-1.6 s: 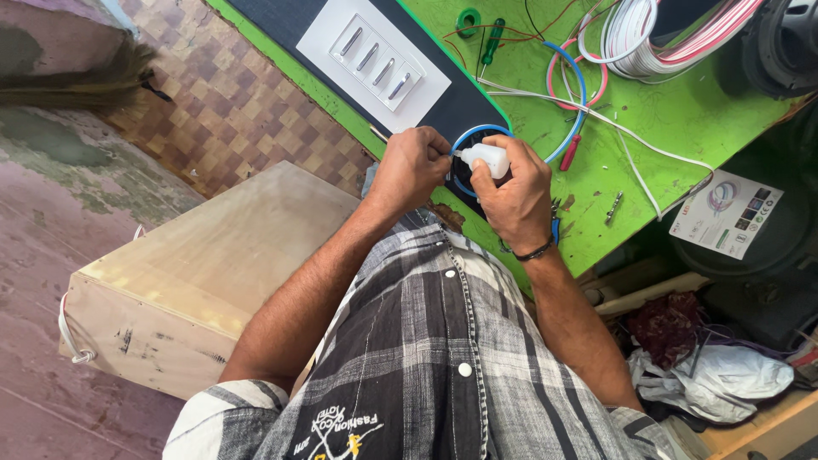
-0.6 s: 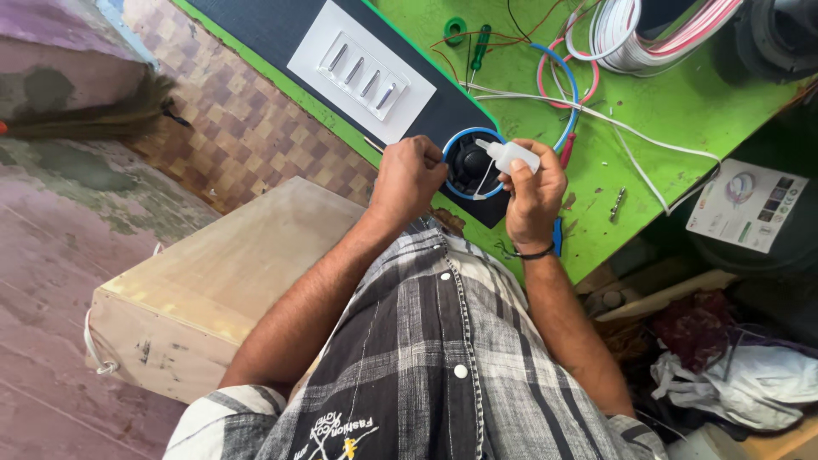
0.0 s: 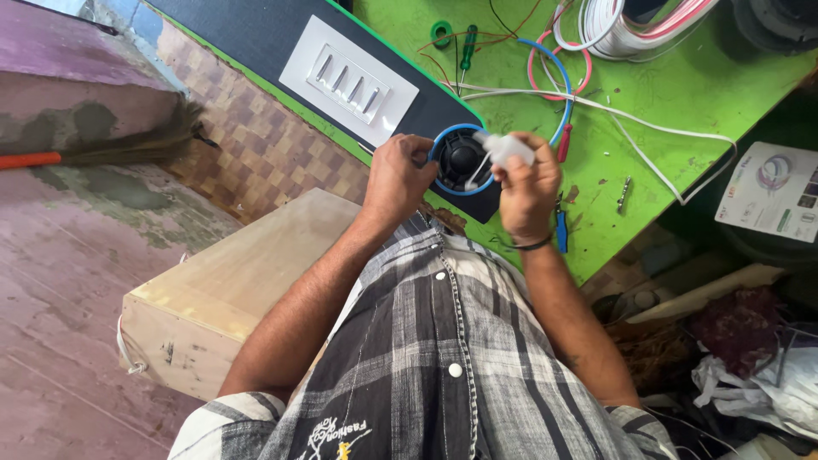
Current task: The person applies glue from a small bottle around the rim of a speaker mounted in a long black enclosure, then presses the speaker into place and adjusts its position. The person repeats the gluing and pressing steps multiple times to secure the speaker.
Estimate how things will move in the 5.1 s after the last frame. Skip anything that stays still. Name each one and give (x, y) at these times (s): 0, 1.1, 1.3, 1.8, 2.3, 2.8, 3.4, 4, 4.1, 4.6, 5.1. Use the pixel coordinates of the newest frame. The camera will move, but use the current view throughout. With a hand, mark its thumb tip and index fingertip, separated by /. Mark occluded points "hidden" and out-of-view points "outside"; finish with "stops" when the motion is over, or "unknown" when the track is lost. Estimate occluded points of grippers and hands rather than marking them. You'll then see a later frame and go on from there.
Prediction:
small white glue bottle: (509, 149) (574, 174) stops
blue speaker trim ring: (463, 160) (475, 159) (475, 160) (474, 159) (470, 160) (468, 159) (467, 158) (472, 156) (470, 159) (451, 192) (438, 192)
left hand: (432, 165)/(430, 144) (440, 160)/(436, 154) (443, 161)/(438, 156) (439, 165)/(436, 158) (431, 172)/(434, 163) (432, 177)/(429, 172) (418, 171)/(410, 167) (433, 153)/(430, 150) (424, 162)/(425, 154) (400, 185)/(415, 185) (387, 188)/(404, 183)
right hand: (515, 162)/(516, 141) (611, 175)/(626, 151) (464, 146)/(454, 131) (461, 138)/(447, 142) (455, 142)/(440, 149) (452, 148)/(436, 161) (446, 152)/(436, 167) (450, 198)/(438, 177) (442, 201)/(432, 176) (414, 210)/(423, 203) (402, 215)/(410, 212)

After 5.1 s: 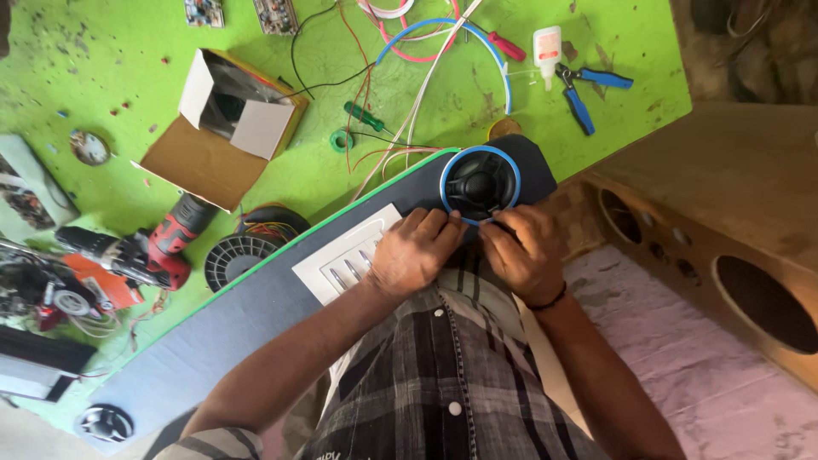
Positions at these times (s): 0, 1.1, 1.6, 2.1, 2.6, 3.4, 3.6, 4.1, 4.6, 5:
blue speaker trim ring: (479, 185) (468, 189) (469, 190) (472, 189) (479, 178) (485, 173) (485, 171) (484, 165) (484, 157) (486, 154)
left hand: (454, 236)/(457, 217) (449, 232)/(449, 224) (448, 235)/(438, 215) (428, 235)/(423, 196) (467, 220)/(468, 205) (478, 248)/(484, 215) (479, 245)/(484, 214) (479, 224)/(483, 209) (476, 205)/(471, 199) (482, 201)/(473, 199)
right hand: (485, 228)/(487, 222) (476, 234)/(472, 226) (469, 235)/(471, 226) (480, 237)/(465, 226) (502, 222)/(505, 212) (502, 214)/(503, 199) (497, 214)/(495, 203) (489, 206)/(491, 194) (498, 201)/(496, 194) (497, 198)/(500, 190)

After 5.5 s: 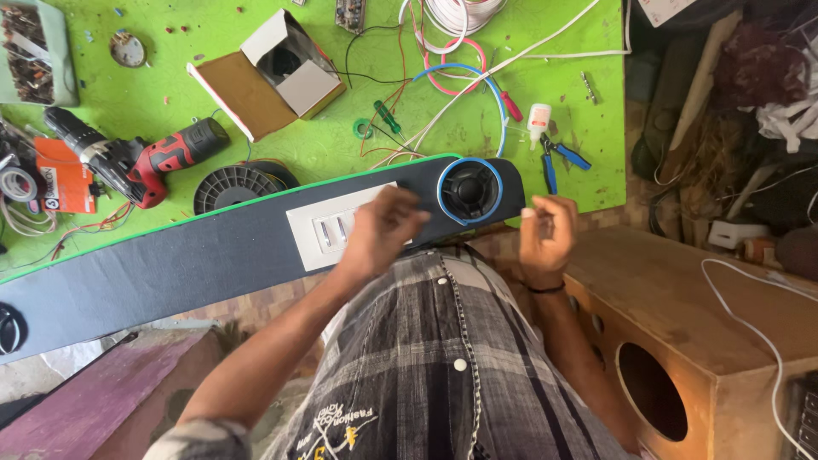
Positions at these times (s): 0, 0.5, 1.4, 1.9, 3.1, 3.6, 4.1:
blue speaker trim ring: (469, 192) (472, 185) (470, 181) (469, 183) (465, 190) (458, 212) (453, 217)
left hand: (422, 217)/(412, 203) (396, 213)/(393, 202) (455, 218)/(455, 209) (436, 208)/(429, 179) (438, 223)/(436, 188) (431, 278)/(434, 249) (434, 302)/(435, 255)
right hand: (526, 212)/(531, 202) (457, 217)/(463, 208) (467, 217)/(473, 207) (465, 218)/(470, 212) (462, 227)/(471, 219) (459, 252)/(467, 241) (446, 256)/(462, 247)

